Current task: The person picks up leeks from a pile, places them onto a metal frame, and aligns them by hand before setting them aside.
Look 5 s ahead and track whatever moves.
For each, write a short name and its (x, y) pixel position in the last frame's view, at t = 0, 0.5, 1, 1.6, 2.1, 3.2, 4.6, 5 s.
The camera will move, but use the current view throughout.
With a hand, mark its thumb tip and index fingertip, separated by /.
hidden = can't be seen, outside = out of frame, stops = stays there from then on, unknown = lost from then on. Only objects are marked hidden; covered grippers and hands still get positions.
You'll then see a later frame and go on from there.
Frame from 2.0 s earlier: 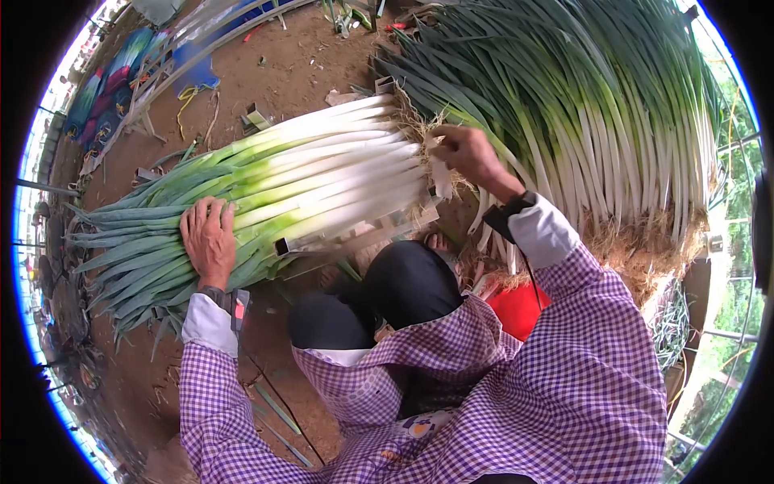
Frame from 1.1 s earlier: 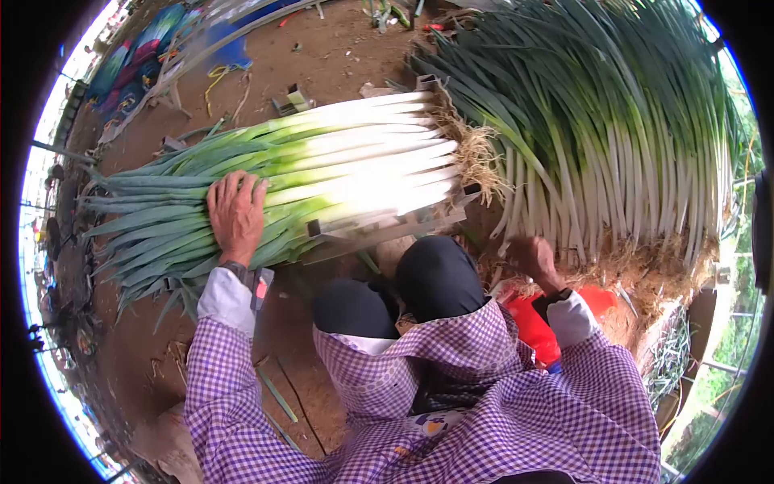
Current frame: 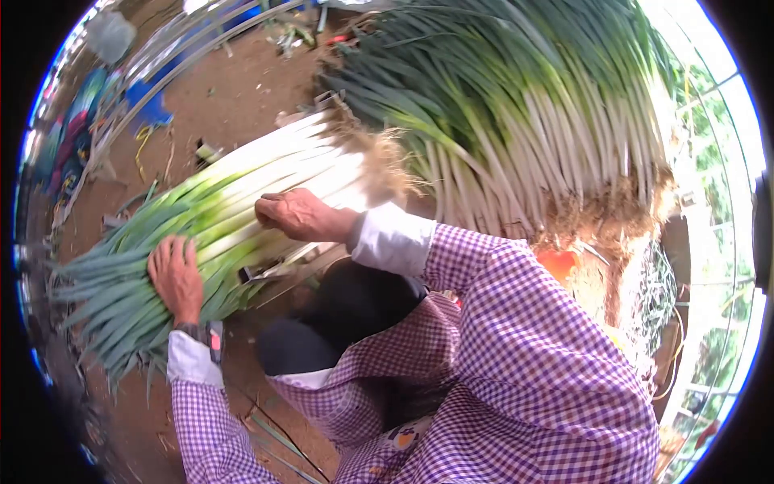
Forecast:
first pair of leeks: (455, 136) (455, 136) (453, 129) (434, 125) (417, 123) (397, 140) (200, 203) (204, 203)
right hand: (271, 221)/(270, 218) (471, 222)/(476, 204) (487, 177)/(494, 166) (476, 175)/(481, 163) (446, 169)/(455, 159) (441, 215)/(441, 208) (263, 193)/(255, 180) (270, 192)/(257, 176)

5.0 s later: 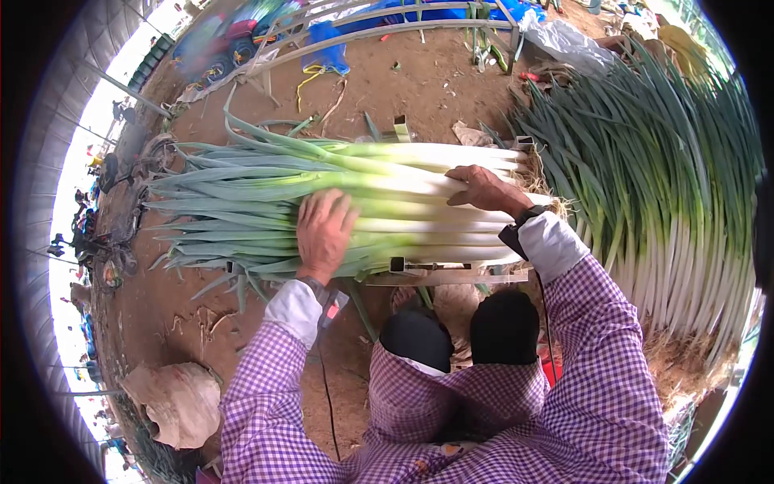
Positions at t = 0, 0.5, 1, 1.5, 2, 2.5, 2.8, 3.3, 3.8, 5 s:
first pair of leeks: (375, 173) (378, 180) (402, 172) (402, 184) (365, 178) (363, 179) (363, 179) (371, 187) (376, 195) (415, 193)
left hand: (355, 212)/(347, 198) (354, 203)/(346, 177) (356, 204)/(348, 179) (355, 202)/(347, 176) (345, 193)/(344, 178) (350, 194)/(349, 179) (338, 191)/(327, 152) (336, 196)/(328, 169) (337, 198)/(328, 179) (348, 201)/(334, 178)
right hand: (450, 202)/(444, 181) (450, 205)/(445, 183) (438, 172)/(440, 158) (442, 188)/(441, 176) (444, 188)/(440, 177) (443, 193)/(440, 180) (444, 194)/(440, 181) (447, 195)/(443, 182) (482, 204)/(484, 193) (477, 214)/(487, 204)

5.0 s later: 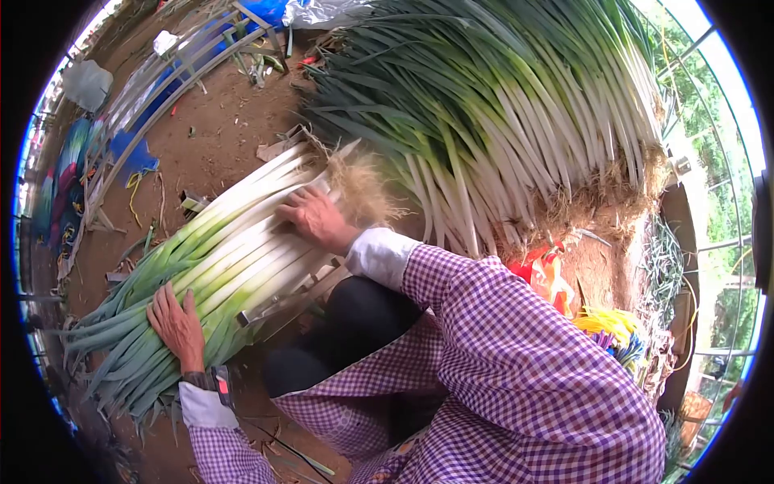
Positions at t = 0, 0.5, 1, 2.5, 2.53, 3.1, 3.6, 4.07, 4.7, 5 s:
second pair of leeks: (450, 157) (450, 157) (450, 157) (445, 159) (445, 159) (456, 194) (496, 228) (392, 266) (61, 224) (170, 257)
right hand: (279, 231)/(283, 215) (284, 224)/(284, 215) (327, 212)/(323, 184) (445, 208)/(456, 196) (446, 209)/(456, 197) (487, 284)/(484, 269) (541, 364)/(536, 344) (515, 483)/(504, 426) (134, 259)/(128, 235) (240, 223)/(230, 206)

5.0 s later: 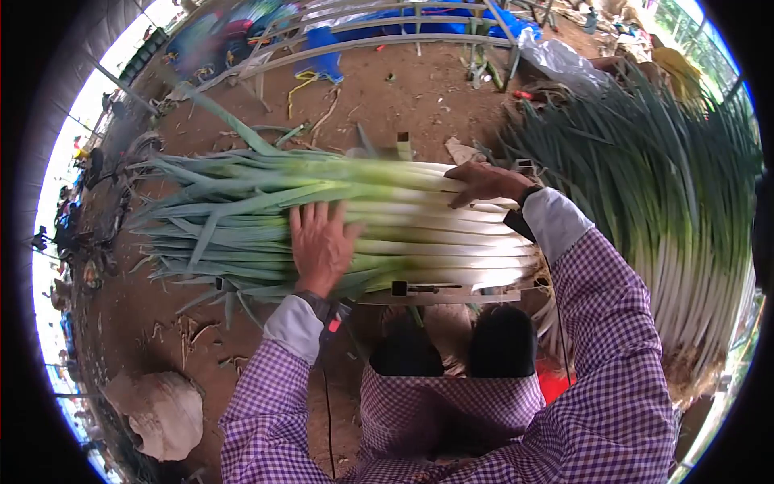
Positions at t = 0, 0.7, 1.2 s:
left hand: (359, 223)/(341, 194) (335, 211)/(325, 204) (332, 188)/(327, 177)

